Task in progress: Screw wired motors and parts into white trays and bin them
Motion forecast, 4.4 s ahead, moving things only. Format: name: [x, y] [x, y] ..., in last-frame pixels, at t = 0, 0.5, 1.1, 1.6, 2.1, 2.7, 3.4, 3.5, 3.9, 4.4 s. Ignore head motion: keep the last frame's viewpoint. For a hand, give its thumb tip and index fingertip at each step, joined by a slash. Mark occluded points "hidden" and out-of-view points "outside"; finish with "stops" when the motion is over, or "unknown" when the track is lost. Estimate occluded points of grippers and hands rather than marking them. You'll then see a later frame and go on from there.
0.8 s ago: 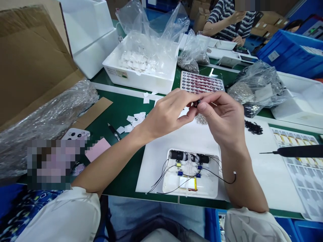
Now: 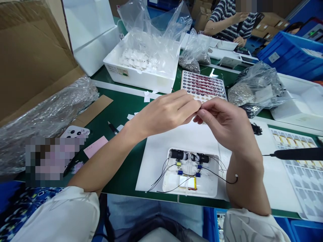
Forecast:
small round black speaker with wire: [196, 103] [194, 104] [157, 68] [126, 38] [219, 124] [199, 156] [195, 155] [196, 154] hidden hidden
left hand: [192, 114]/[194, 116] [193, 109]/[194, 102] [70, 86]/[119, 61] [77, 49]/[148, 59] [221, 155]/[191, 149] [200, 150]/[196, 142] [187, 159]/[183, 156] [189, 158]/[183, 156] [191, 157]/[182, 158] [192, 157]/[189, 154]
right hand: [197, 112]/[196, 115] [213, 104]/[211, 113] [143, 117]/[151, 117] [152, 119]/[150, 117] [225, 140]/[220, 133] [203, 159]/[204, 157] [202, 156]/[201, 157] [203, 156]/[202, 158] [198, 156]/[202, 158] [201, 159]/[202, 159]

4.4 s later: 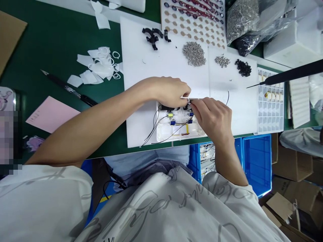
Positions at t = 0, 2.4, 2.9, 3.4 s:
white tray with wired motors and battery: [182, 121] [244, 191] [240, 193] [187, 162]
right hand: [195, 105]/[195, 105] [257, 211]/[243, 195] [270, 215]/[258, 193] outside/[295, 150]

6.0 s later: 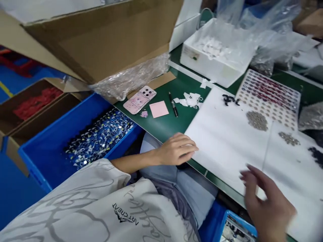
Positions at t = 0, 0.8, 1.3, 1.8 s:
black pen: [173, 104] [163, 84] [167, 95] [169, 94]
left hand: [192, 151]/[196, 151] [161, 122]/[161, 117] [160, 121]/[159, 117] [159, 120]/[160, 117]

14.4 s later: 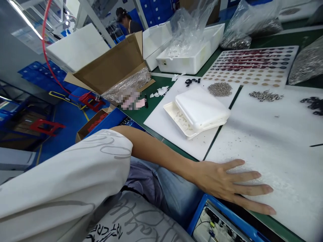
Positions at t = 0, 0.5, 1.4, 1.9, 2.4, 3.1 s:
empty white plastic tray: [202, 106] [202, 106] [170, 86] [155, 76] [160, 72] [158, 70]
empty white plastic tray: [186, 122] [186, 122] [186, 122] [186, 122] [190, 117] [182, 99]
left hand: [241, 203]/[270, 212] [237, 206]/[275, 225] [133, 111]/[139, 109] [144, 77]/[149, 80] [154, 68]/[157, 70] [153, 73]/[152, 72]

